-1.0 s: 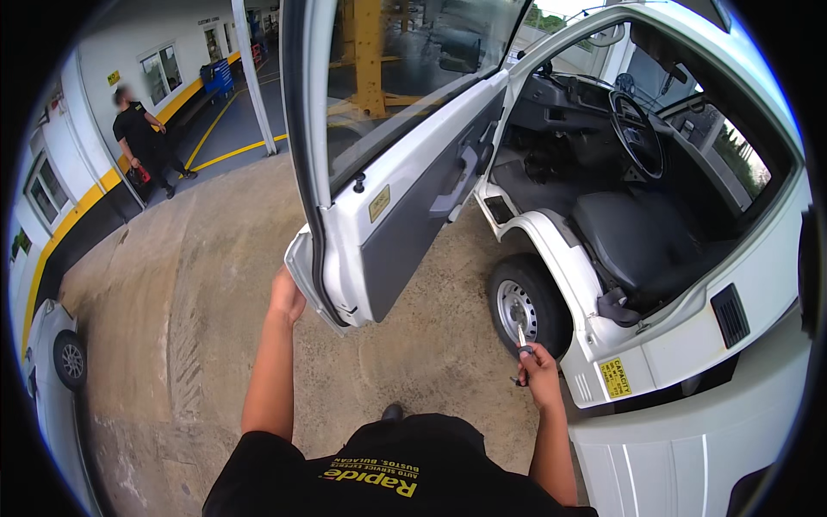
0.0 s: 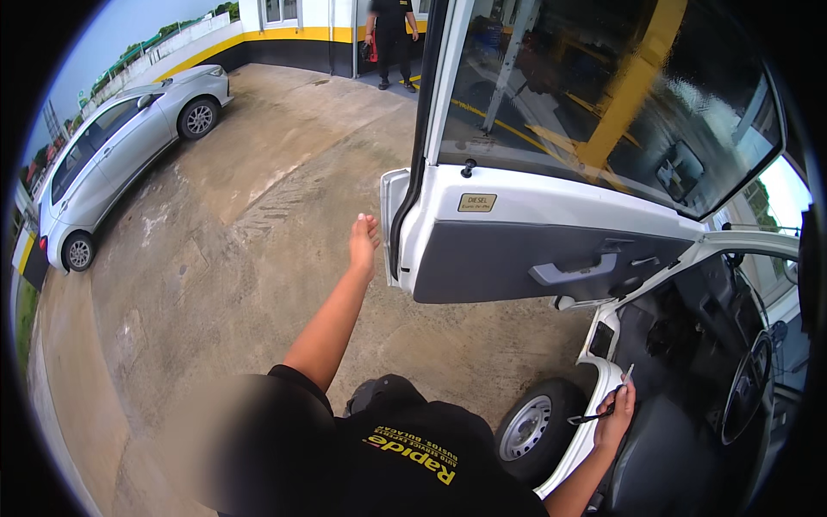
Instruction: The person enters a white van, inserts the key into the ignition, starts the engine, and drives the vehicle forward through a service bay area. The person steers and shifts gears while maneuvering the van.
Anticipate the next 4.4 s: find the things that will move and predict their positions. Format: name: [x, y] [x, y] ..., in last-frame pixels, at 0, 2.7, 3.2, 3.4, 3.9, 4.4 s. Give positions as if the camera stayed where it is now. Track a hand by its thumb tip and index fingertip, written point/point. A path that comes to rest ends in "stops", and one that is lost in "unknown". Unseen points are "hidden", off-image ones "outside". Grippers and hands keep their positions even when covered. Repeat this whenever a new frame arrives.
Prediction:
white van driver's door: [556, 220] [598, 232] [529, 242] [525, 202] [549, 203] [571, 194]
bunch of keys with strap: [612, 401] hidden [801, 304] [788, 348] [747, 425] [749, 416]
black and gray steering wheel: [747, 388] [747, 388] [747, 388] [747, 388] [732, 381] [737, 379]
left hand: [360, 217]/[371, 218] [553, 283]/[538, 258] [480, 273]/[473, 253] [479, 257]/[468, 243] [507, 263]/[505, 261] [522, 275]/[514, 273]

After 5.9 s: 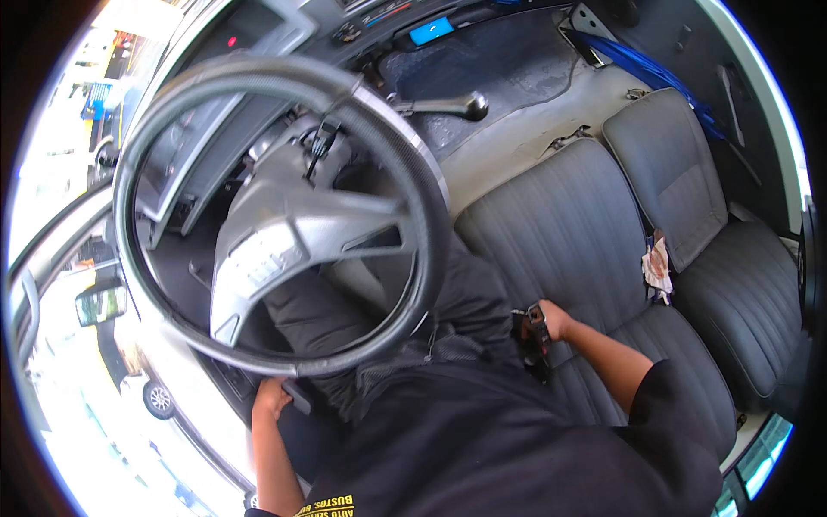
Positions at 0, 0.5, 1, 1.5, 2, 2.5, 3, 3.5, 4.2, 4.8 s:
white van driver's door: [213, 368] [231, 376] stops
bunch of keys with strap: [536, 323] [540, 283] [498, 167] [360, 153] [327, 157] [327, 141] hidden hidden [330, 162] [327, 164]
left hand: [281, 369]/[287, 373] [236, 365]/[218, 338] [152, 331]/[137, 308] [111, 232]/[104, 212] [116, 250]/[139, 241] [115, 206]/[140, 216] [120, 221]/[148, 228] [121, 225]/[151, 227] [113, 263]/[132, 241] [113, 258]/[132, 241]
right hand: [526, 330]/[525, 335] [530, 291]/[528, 291] [509, 151]/[507, 144] [363, 147]/[353, 143] [332, 150]/[323, 145] [333, 146]/[324, 138] [340, 164]/[334, 147] [334, 155]/[329, 151] [340, 156]/[330, 148] [326, 159]/[320, 149]

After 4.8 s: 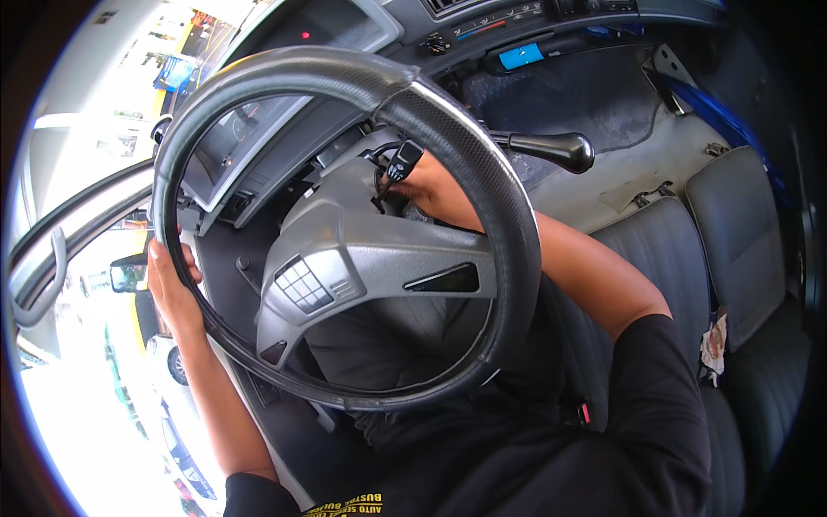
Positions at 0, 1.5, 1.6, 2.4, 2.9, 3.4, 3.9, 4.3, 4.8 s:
bunch of keys with strap: [394, 194] hidden hidden [529, 207] [649, 360] [615, 376] [602, 345] [614, 294] [503, 236]
left hand: [151, 243]/[177, 228] [168, 232]/[192, 222] [168, 234]/[190, 222] [144, 260]/[141, 238] [592, 353]/[598, 329] [592, 384]/[584, 371] [575, 367]/[552, 365] [384, 298]/[391, 281] [146, 254]/[153, 239]
right hand: [394, 188]/[389, 176] [412, 209]/[406, 192] [409, 208]/[409, 192] [523, 199]/[504, 184] [686, 362]/[696, 338] [633, 385]/[638, 352] [618, 364]/[587, 321] [619, 279]/[611, 295] [452, 190]/[451, 184]

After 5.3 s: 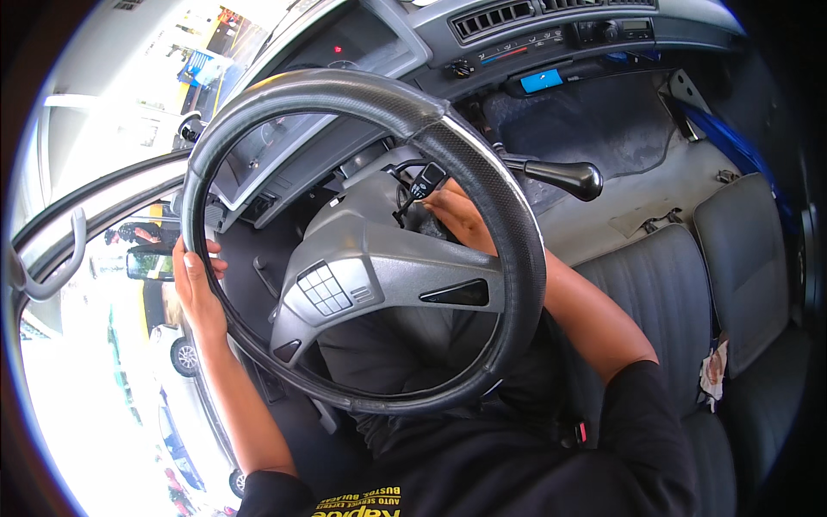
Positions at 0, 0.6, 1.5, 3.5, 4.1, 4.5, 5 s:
black and gray steering wheel: [342, 271] [382, 240] [382, 193] [392, 214] [384, 203] [388, 207] [389, 208]
gear lever with black knob: [580, 180] [580, 180] hidden [604, 148] [590, 111] [595, 125] [604, 113]
left hand: [183, 251]/[198, 230] [200, 236]/[206, 212] [208, 208]/[207, 198] [233, 295]/[241, 273] [204, 235]/[223, 218] [210, 260]/[227, 242] [212, 261]/[229, 243]
right hand: [434, 212]/[439, 202] [425, 200]/[422, 190] [534, 195]/[531, 181] [596, 118]/[576, 138] [579, 103]/[577, 94] [560, 107]/[569, 106] [565, 116]/[565, 96]

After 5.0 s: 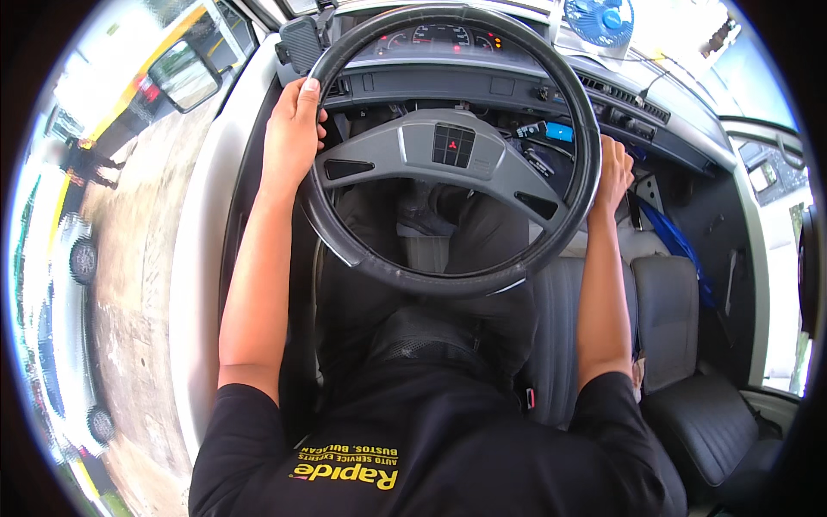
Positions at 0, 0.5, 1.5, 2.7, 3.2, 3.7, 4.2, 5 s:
gear lever with black knob: [616, 155] [605, 180] [605, 180] [610, 170] [603, 173] [587, 204] [592, 191] hidden
left hand: [314, 81]/[318, 87] [313, 84]/[317, 90] [309, 93]/[315, 95] [309, 92]/[315, 96] [307, 96]/[313, 100] [308, 96]/[316, 101] [301, 102]/[309, 105] [301, 196]/[315, 195]
right hand: [591, 150]/[595, 140] [492, 151]/[492, 141] [492, 156]/[488, 149] [585, 153]/[589, 155] [583, 155]/[580, 162] [571, 187]/[567, 195] [586, 179]/[586, 181] [556, 101]/[571, 103]

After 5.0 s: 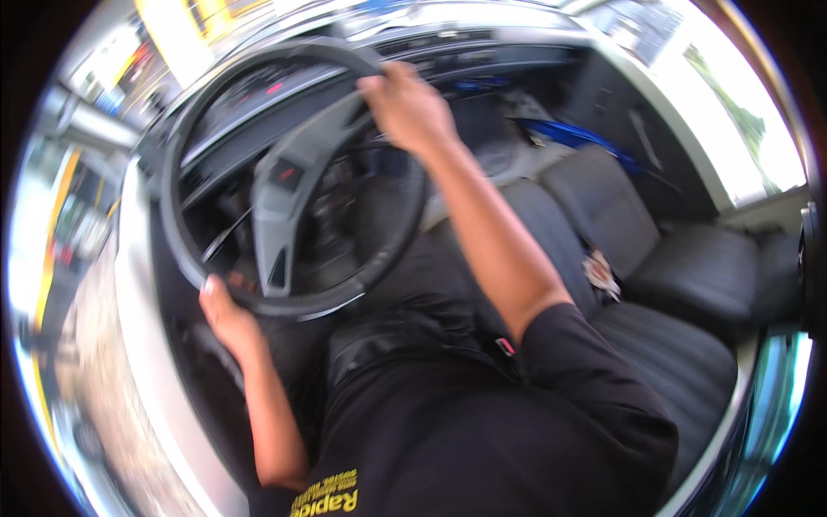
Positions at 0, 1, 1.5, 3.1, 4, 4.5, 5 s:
black and gray steering wheel: [291, 178] [294, 155] [294, 185] [299, 178] [294, 181] [290, 174] [285, 171]
gear lever with black knob: hidden [457, 155] [457, 155] [397, 140] hidden hidden [427, 156]
left hand: [209, 281]/[221, 275] [502, 412]/[556, 335] [268, 31]/[266, 33] [212, 116]/[207, 105] [480, 261]/[480, 203] [468, 156]/[468, 144] [388, 36]/[378, 43]
right hand: [364, 84]/[384, 76] [180, 126]/[216, 70] [215, 109]/[231, 60] [381, 132]/[385, 119] [461, 212]/[458, 200] [454, 223]/[454, 218] [451, 223]/[451, 217]

